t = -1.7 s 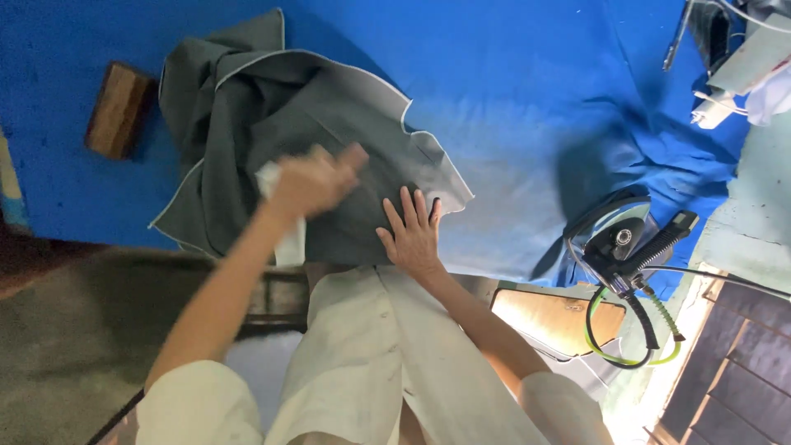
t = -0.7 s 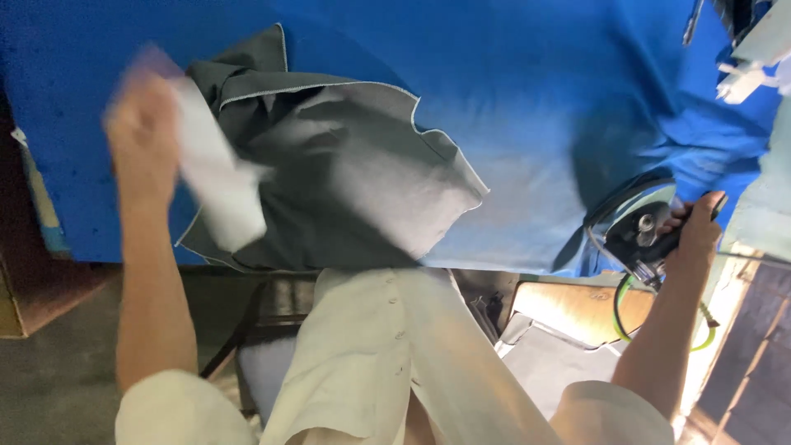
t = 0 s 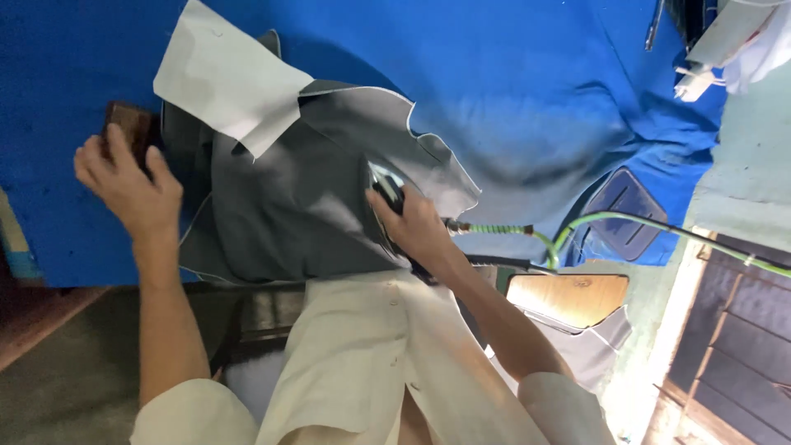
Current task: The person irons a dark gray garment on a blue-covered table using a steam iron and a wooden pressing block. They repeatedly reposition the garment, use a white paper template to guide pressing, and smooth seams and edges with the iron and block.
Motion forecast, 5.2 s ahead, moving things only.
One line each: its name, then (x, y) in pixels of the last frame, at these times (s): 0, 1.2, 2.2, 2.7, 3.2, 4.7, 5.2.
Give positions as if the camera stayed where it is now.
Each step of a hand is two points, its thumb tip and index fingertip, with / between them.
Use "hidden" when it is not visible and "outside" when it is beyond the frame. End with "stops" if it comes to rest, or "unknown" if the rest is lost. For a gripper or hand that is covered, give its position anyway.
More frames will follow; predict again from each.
steam iron: (398, 216) (386, 208) (441, 235) (565, 229) (578, 205) stops
dark gray garment: (321, 185) (321, 185) (321, 185) (321, 185) (325, 200) (352, 190) (356, 186)
left hand: (154, 149)/(120, 130) (152, 142)/(95, 122) (106, 215)/(59, 217) (310, 274)/(301, 255) (262, 296)/(262, 315) (344, 127)/(335, 133) (355, 121)/(339, 130)
right hand: (373, 198)/(398, 214) (364, 168)/(381, 185) (443, 210)/(444, 217) (604, 186)/(580, 212) (461, 179)/(471, 189) (399, 256)/(398, 237) (394, 250)/(392, 229)

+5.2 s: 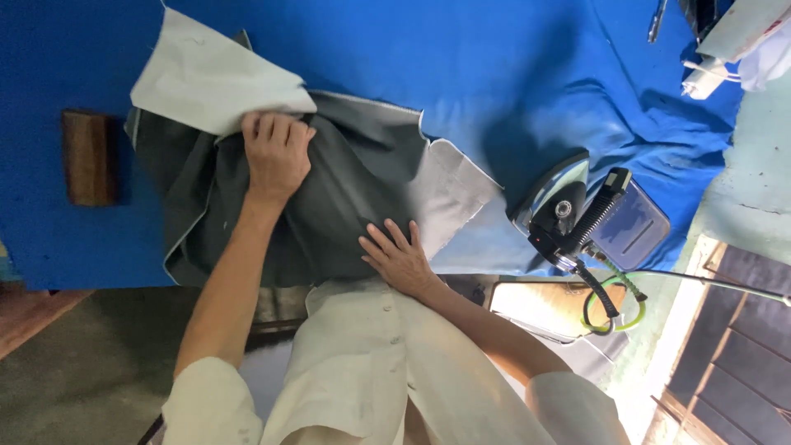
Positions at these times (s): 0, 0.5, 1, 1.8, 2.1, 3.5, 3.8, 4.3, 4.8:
steam iron: (559, 213) (559, 213) (559, 213) (534, 225) (384, 231) (367, 232) (310, 157) (364, 238) (307, 184)
dark gray garment: (321, 192) (324, 197) (322, 201) (266, 228) stops
left hand: (312, 127)/(298, 136) (328, 166)/(327, 160) (306, 163)/(311, 146) (254, 224)/(253, 204) (283, 206)/(280, 180) (242, 226)/(242, 206) (232, 238)/(230, 219) (197, 285)/(186, 268) (267, 292)/(260, 276)
right hand: (363, 258)/(358, 238) (374, 228)/(381, 194) (387, 220)/(404, 186) (561, 195)/(540, 227) (365, 223)/(402, 236) (333, 235)/(373, 238) (299, 177)/(308, 158) (323, 239)/(365, 239) (270, 184)/(320, 207)

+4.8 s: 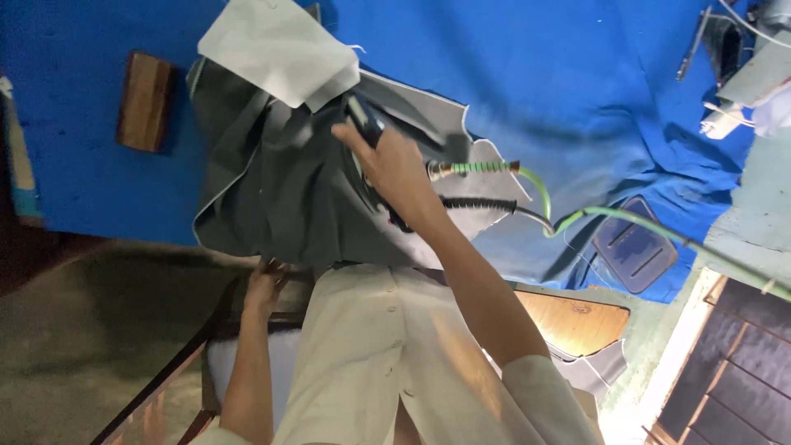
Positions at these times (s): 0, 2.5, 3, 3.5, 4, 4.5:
steam iron: (371, 148) (643, 262) stops
dark gray garment: (331, 173) hidden hidden (321, 26) (362, 45) (356, 55)
right hand: (339, 141)/(375, 174) outside (112, 19)/outside (399, 190)/(402, 203) (455, 212)/(470, 191) (440, 218)/(453, 210)

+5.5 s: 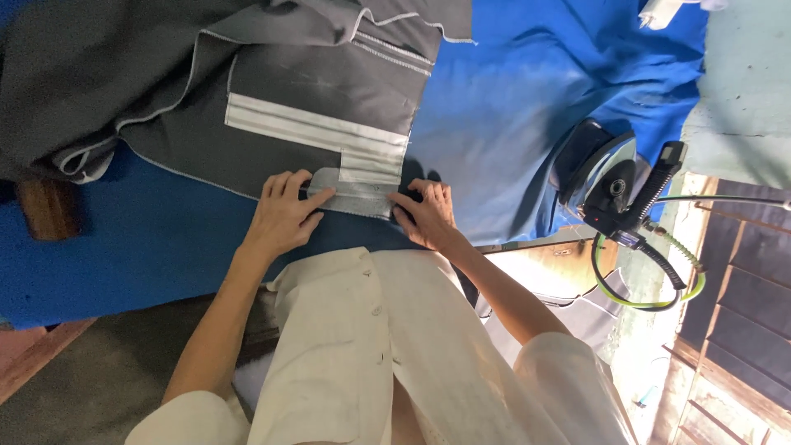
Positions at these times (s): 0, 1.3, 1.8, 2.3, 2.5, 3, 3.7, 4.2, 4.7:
steam iron: (612, 188) (612, 188) (612, 182) (613, 186) (611, 187) (466, 217) (453, 213) (439, 213) (407, 196)
dark gray garment: (235, 87) (247, 90) (244, 94) (244, 103) (242, 104) (247, 101) stops
left hand: (320, 212)/(329, 194) (371, 207)/(384, 191) (372, 204)/(382, 191) (370, 204)/(379, 190) (360, 198)/(380, 188) (378, 190)/(383, 185) (381, 182)/(380, 186) (378, 184)/(378, 188) (334, 171)/(324, 174)
right hand: (396, 211)/(393, 197) (394, 187)/(410, 186) (630, 157)/(666, 158) (659, 147)/(641, 172) (659, 150)/(642, 175) (451, 236)/(478, 219) (438, 233)/(462, 222) (417, 241)/(442, 220) (383, 220)/(413, 205)

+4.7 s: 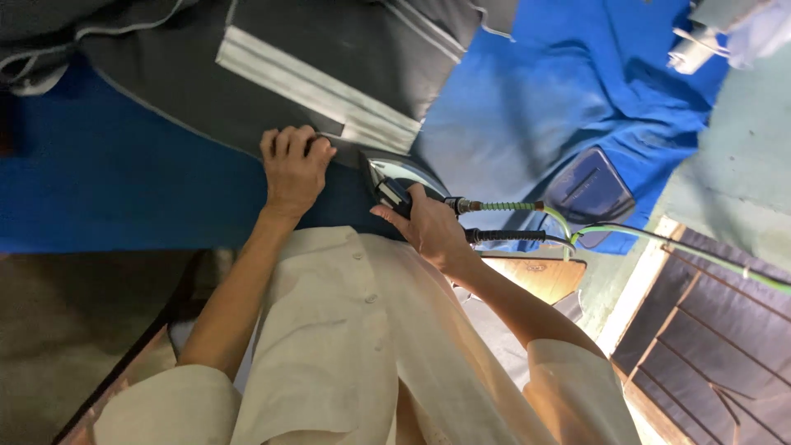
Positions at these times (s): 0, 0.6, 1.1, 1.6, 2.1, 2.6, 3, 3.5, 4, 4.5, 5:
steam iron: (402, 189) (402, 192) (412, 202) (396, 203) (386, 197) (377, 200) (374, 190) (360, 185) (360, 194) (350, 183) (341, 174)
dark gray garment: (253, 49) (255, 65) (259, 69) (260, 65) (265, 65) (266, 64) (266, 63) stops
left hand: (334, 150)/(322, 150) (337, 183)/(348, 161) (363, 170)/(342, 158) (340, 156)/(322, 144) (322, 156)/(289, 147) (319, 150)/(292, 149) (307, 148)/(279, 146) (300, 144)/(275, 146) (298, 142)/(273, 147) (291, 141)/(273, 145) (286, 137)/(271, 140)
right hand: (378, 214)/(410, 202) (381, 210)/(419, 201) (393, 217)/(427, 212) (376, 226)/(406, 211) (366, 224)/(400, 207) (354, 228)/(387, 204) (353, 224)/(387, 202) (333, 216)/(373, 194) (339, 229)/(371, 202) (321, 216)/(360, 193) (314, 202)/(355, 185)

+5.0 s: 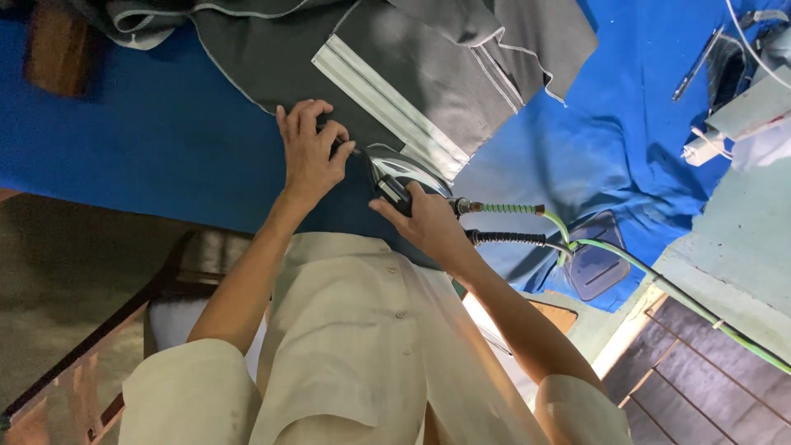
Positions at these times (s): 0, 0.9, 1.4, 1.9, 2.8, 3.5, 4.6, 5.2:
steam iron: (402, 187) (399, 186) (410, 195) (415, 196) (400, 183) (405, 185) (402, 186) (410, 190)
dark gray garment: (349, 68) (342, 48) stops
wooden pressing block: (59, 52) (59, 52) (59, 52) (59, 52) (59, 52) (80, 44) (112, 77) (127, 85)
left hand: (354, 141)/(341, 141) (117, 110)/(96, 87) (352, 181)/(371, 166) (346, 176)/(368, 165) (261, 145)/(278, 125) (117, 51)/(50, 17) (142, 86)/(70, 62) (156, 95)/(88, 72)

